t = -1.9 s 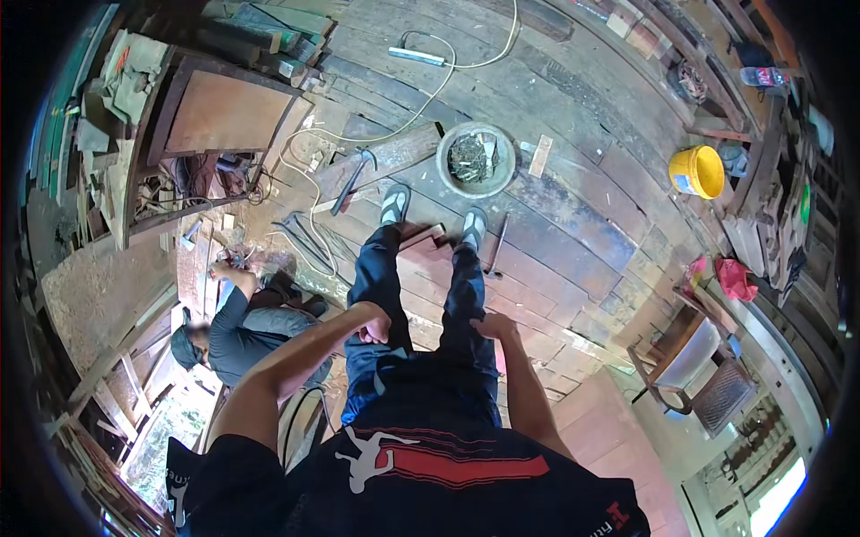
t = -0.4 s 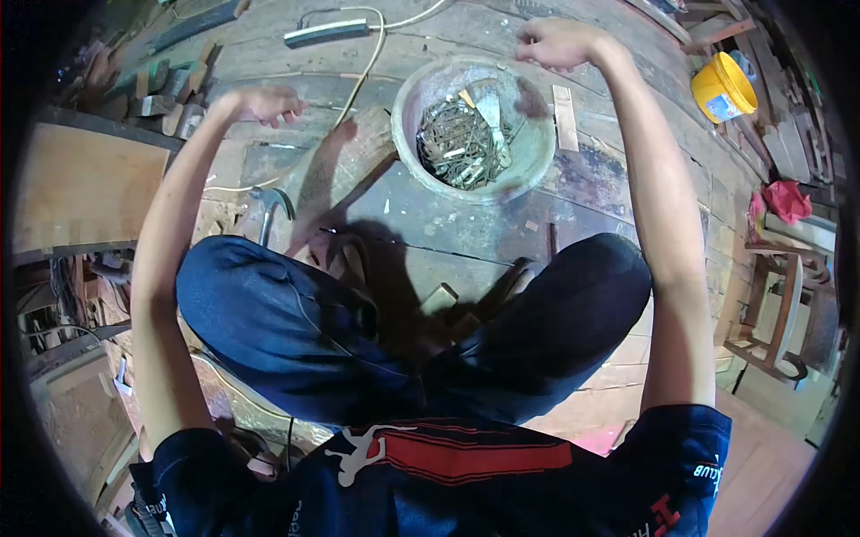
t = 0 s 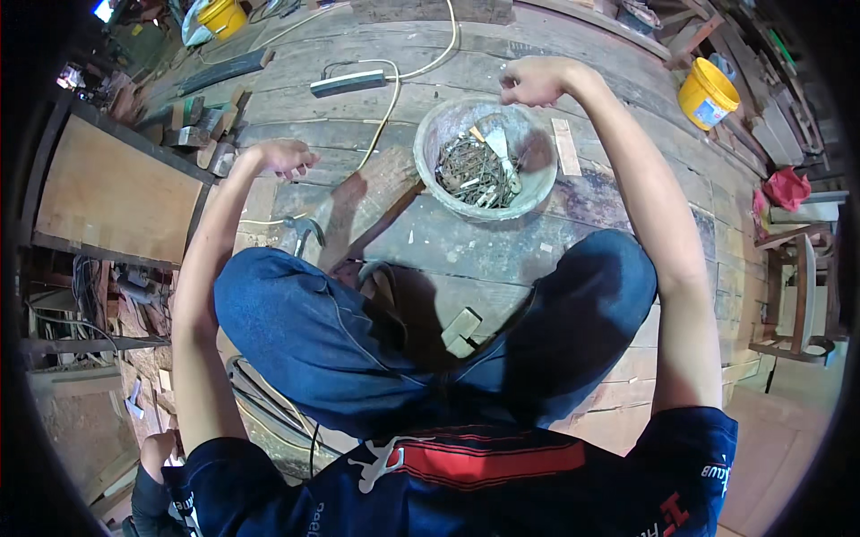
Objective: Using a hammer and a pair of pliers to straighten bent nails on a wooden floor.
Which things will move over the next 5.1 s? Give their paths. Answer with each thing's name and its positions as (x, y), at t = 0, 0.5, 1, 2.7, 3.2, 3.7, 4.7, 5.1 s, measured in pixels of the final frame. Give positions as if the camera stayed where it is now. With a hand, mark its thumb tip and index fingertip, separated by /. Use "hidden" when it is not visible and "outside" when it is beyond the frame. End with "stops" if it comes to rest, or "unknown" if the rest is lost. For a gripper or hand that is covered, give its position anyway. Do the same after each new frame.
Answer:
claw hammer with dark blue grip: (302, 243) (302, 243) (302, 243) (344, 123) (423, 149) (468, 176) (525, 190) (511, 242)
left hand: (318, 160)/(305, 168) (275, 289)/(266, 300) (269, 333)/(267, 340) (358, 99)/(352, 116) (413, 154)/(408, 143) (320, 177)/(316, 176) (276, 210)/(273, 197) (280, 159)/(282, 154)
right hand: (505, 102)/(519, 100) (495, 138)/(509, 133) (505, 145)/(520, 139) (378, 92)/(370, 121) (437, 112)/(425, 118) (466, 131)/(458, 142) (507, 115)/(504, 131) (497, 194)/(497, 205)

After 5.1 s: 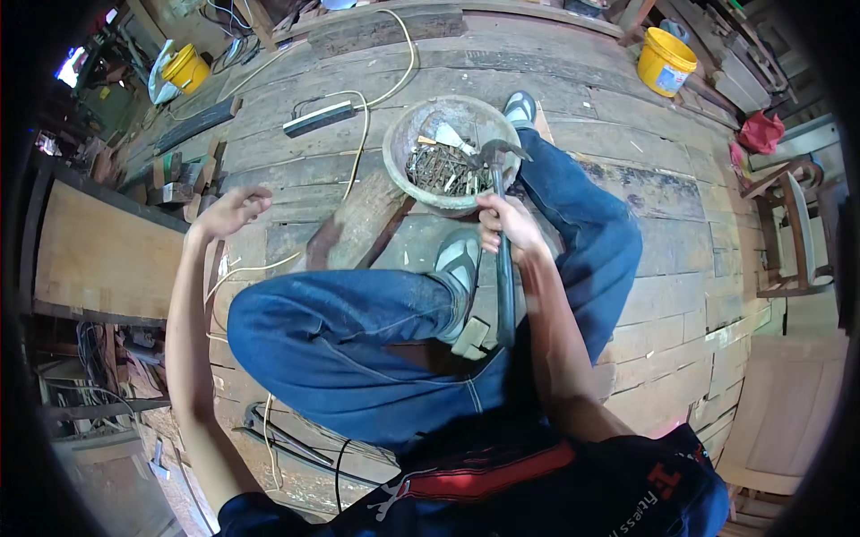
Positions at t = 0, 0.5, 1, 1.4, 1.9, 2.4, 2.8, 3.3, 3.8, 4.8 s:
claw hammer with dark blue grip: (503, 242) (493, 255) (490, 252) (489, 237) (490, 238) (489, 238) (485, 236) stops
left hand: (267, 201)/(267, 197) (390, 151)/(383, 148) (401, 162)/(399, 158) (428, 168)/(427, 162) (433, 170)/(429, 167) (432, 165)/(425, 166) (430, 166)/(422, 166) (422, 162)/(415, 161) stops
right hand: (481, 199)/(483, 209) (470, 218)/(462, 230) (472, 216)/(466, 226) (473, 199)/(475, 212) (475, 199)/(481, 211) (477, 197)/(484, 211) (469, 200)/(481, 215) (465, 194)/(468, 211) stops

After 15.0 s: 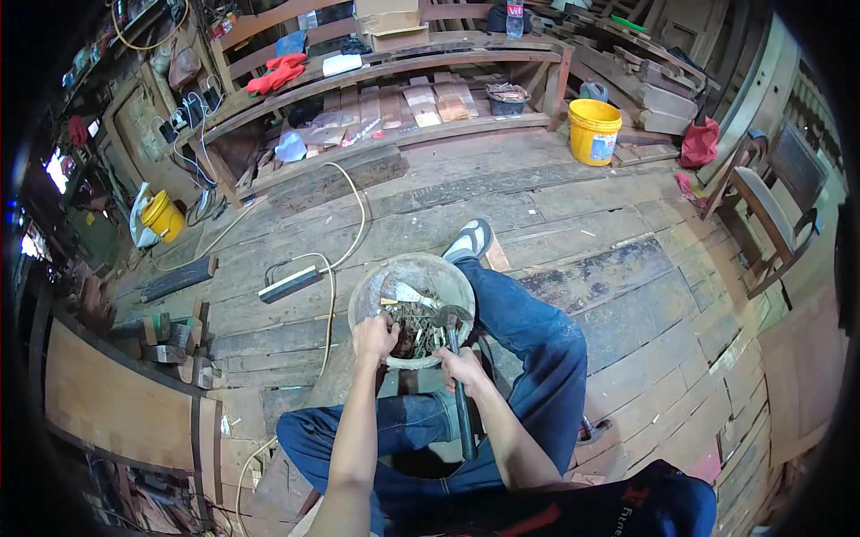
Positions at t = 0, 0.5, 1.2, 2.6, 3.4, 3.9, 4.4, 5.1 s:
claw hammer with dark blue grip: (458, 380) (455, 385) (439, 392) (428, 368) (430, 369) (432, 372) (434, 371) (438, 391)
left hand: (397, 328)/(389, 327) (398, 327)/(390, 326) (393, 327)/(381, 330) (389, 324)/(372, 322) (381, 319)/(364, 317) (387, 318)/(370, 315) (390, 318)/(372, 314) (408, 311)/(390, 303)
right hand: (436, 353)/(450, 367) (437, 373)/(443, 382) (427, 372)/(429, 386) (417, 354)/(419, 369) (426, 352)/(426, 366) (438, 348)/(437, 362) (448, 345)/(445, 359) (480, 335)/(475, 349)

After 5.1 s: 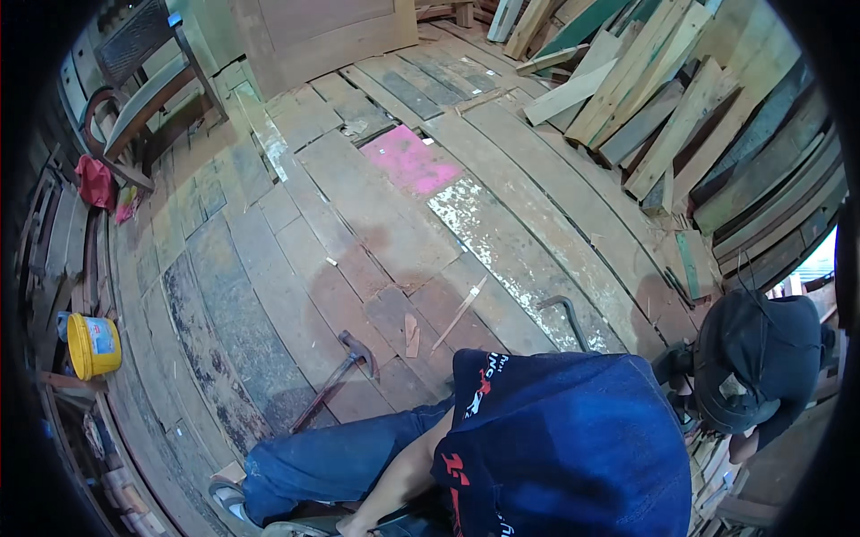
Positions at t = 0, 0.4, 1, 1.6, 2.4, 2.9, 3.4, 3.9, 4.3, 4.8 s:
claw hammer with dark blue grip: (371, 526) hidden hidden (369, 514) (355, 516) stops
left hand: outside (317, 536)/outside outside outside stops
right hand: (304, 510)/(318, 510) (300, 504)/(315, 503) (299, 505)/(313, 505) (359, 532)/(363, 528) (345, 532)/(349, 527) (344, 533)/(349, 528) (352, 526)/(359, 520) (355, 526)/(360, 519) stops

